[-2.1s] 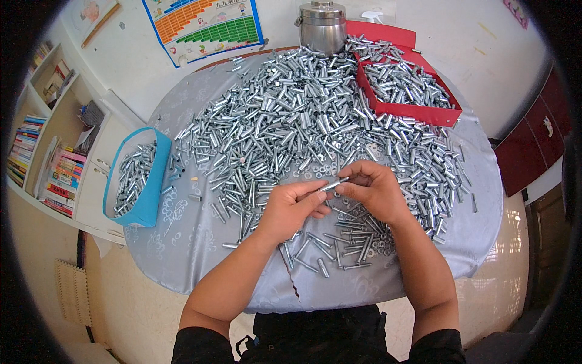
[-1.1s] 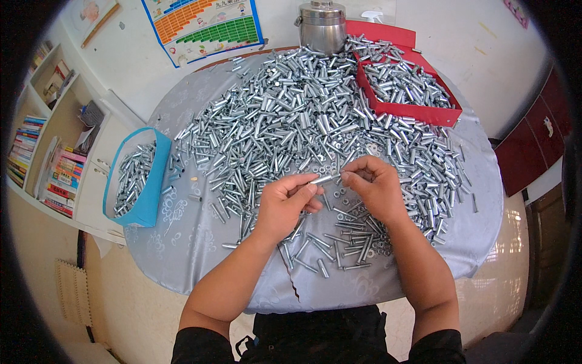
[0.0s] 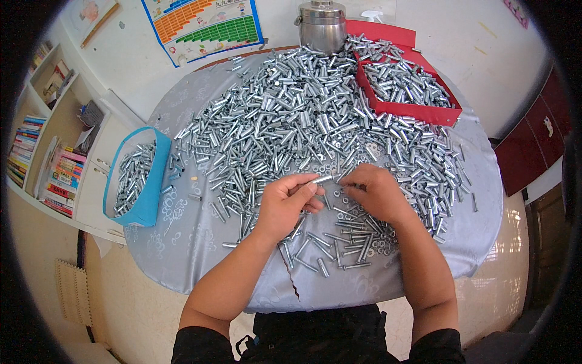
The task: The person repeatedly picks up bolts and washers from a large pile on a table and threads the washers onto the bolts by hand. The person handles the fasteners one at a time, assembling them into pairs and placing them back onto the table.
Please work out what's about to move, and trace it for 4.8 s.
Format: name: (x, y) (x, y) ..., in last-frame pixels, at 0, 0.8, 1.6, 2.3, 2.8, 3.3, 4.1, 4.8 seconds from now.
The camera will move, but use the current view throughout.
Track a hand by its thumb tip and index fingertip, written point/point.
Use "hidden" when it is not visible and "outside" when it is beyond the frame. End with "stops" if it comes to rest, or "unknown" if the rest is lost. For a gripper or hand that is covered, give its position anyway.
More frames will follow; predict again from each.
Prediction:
right hand: (349, 190)/(346, 183) (344, 182)/(343, 174) (344, 178)/(341, 177) (344, 181)/(343, 186) (345, 176)/(344, 180) (343, 179)/(342, 178) stops

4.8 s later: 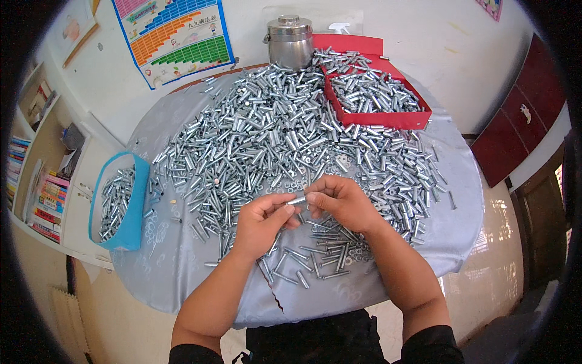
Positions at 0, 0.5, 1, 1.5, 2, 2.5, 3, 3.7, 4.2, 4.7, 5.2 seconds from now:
steel bolt: (301, 218) (301, 218) (301, 218) (291, 216) (286, 197) (290, 202) (290, 200) (287, 199) (286, 197) (290, 203) (283, 195)
steel sleeve tube: hidden hidden hidden hidden hidden hidden (327, 177) (310, 188) (310, 190) (299, 200) (289, 193)
left hand: (288, 206)/(292, 194) (263, 192)/(267, 183) (289, 212)/(295, 197) (287, 218)/(287, 211) (283, 205)/(280, 199) (286, 206)/(285, 202) (287, 205)/(287, 201) (285, 202)/(286, 200) (282, 200)/(284, 198) (292, 208)/(295, 195) (282, 200)/(284, 191)
right hand: (311, 195)/(310, 198) (368, 144)/(349, 142) (347, 159)/(339, 165) (353, 155)/(345, 163) (361, 154)/(355, 156) (347, 174)/(343, 167) (333, 174)/(326, 168) (321, 186)/(316, 181) (321, 188)/(318, 183) (314, 201)/(311, 195) (322, 197)/(321, 192)

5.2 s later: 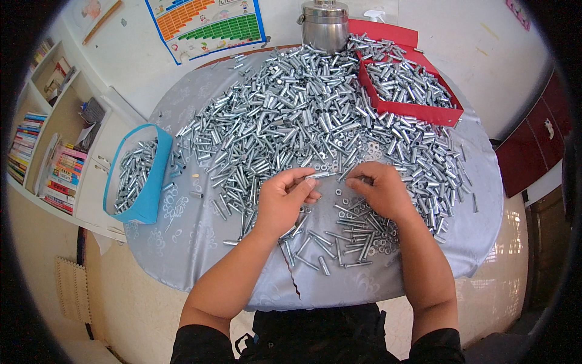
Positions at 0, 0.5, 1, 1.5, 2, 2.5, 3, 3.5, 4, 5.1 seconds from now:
right hand: (352, 183)/(351, 178) (348, 192)/(345, 183) (363, 195)/(361, 190) (364, 201)/(359, 195) (362, 202)/(358, 197) (360, 191)/(358, 187) (356, 188)/(359, 181) (344, 189)/(345, 179) (361, 175)/(360, 172) (362, 187)/(356, 183)

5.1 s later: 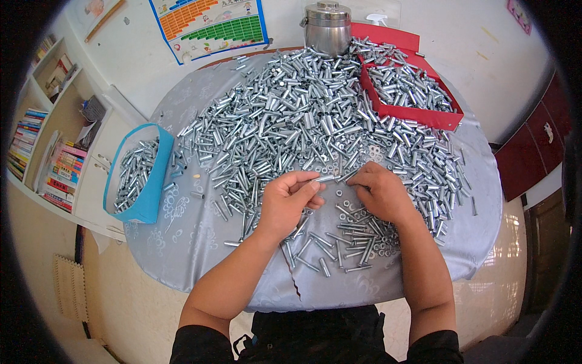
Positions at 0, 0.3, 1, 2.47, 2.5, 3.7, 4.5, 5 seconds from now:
right hand: (362, 190)/(356, 186) (360, 190)/(357, 186) (354, 181)/(354, 176) (350, 189)/(349, 180) (351, 186)/(350, 178) (347, 179)/(347, 181) (346, 185)/(347, 185) (346, 186)/(345, 179)

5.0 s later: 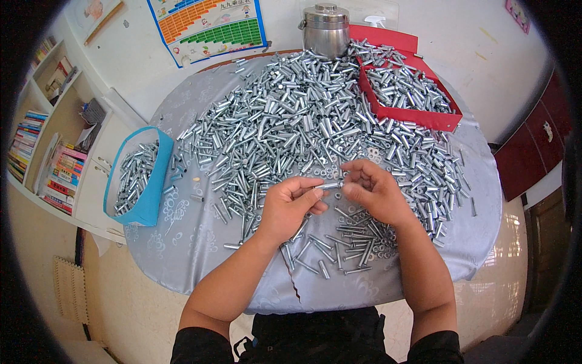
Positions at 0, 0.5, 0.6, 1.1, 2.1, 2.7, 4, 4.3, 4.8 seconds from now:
left hand: (318, 191)/(322, 182) (318, 191)/(321, 183) (318, 191)/(321, 182) (318, 191)/(322, 182) (289, 172)/(291, 165) (285, 171)/(288, 164) (316, 192)/(318, 180) (318, 192)/(320, 183) (313, 189)/(316, 183)
right hand: (345, 189)/(344, 182) (345, 190)/(345, 186) (345, 189)/(343, 184) (344, 187)/(342, 186) (381, 151)/(371, 152) (372, 157)/(365, 160) (345, 189)/(346, 187) (342, 192)/(343, 188) (380, 168)/(389, 151)

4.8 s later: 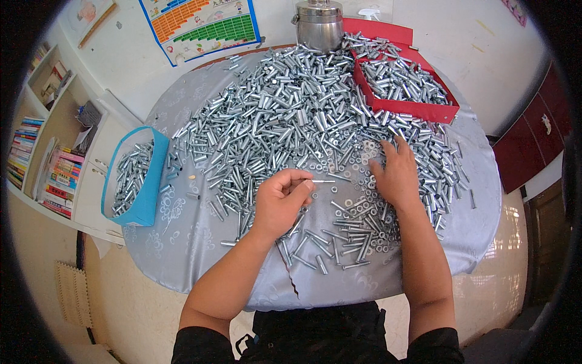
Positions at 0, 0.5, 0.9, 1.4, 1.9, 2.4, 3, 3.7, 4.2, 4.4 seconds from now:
steel sleeve tube: hidden hidden (343, 181) (337, 180) (328, 179) (319, 178) stops
right hand: (377, 161)/(385, 144) (357, 180)/(354, 176) (345, 190)/(342, 177) (343, 185)/(339, 172) (340, 185)/(341, 177) (352, 170)/(353, 171) (352, 178)/(355, 172) (350, 178)/(351, 173) (348, 188)/(345, 182) (348, 182)/(348, 178)

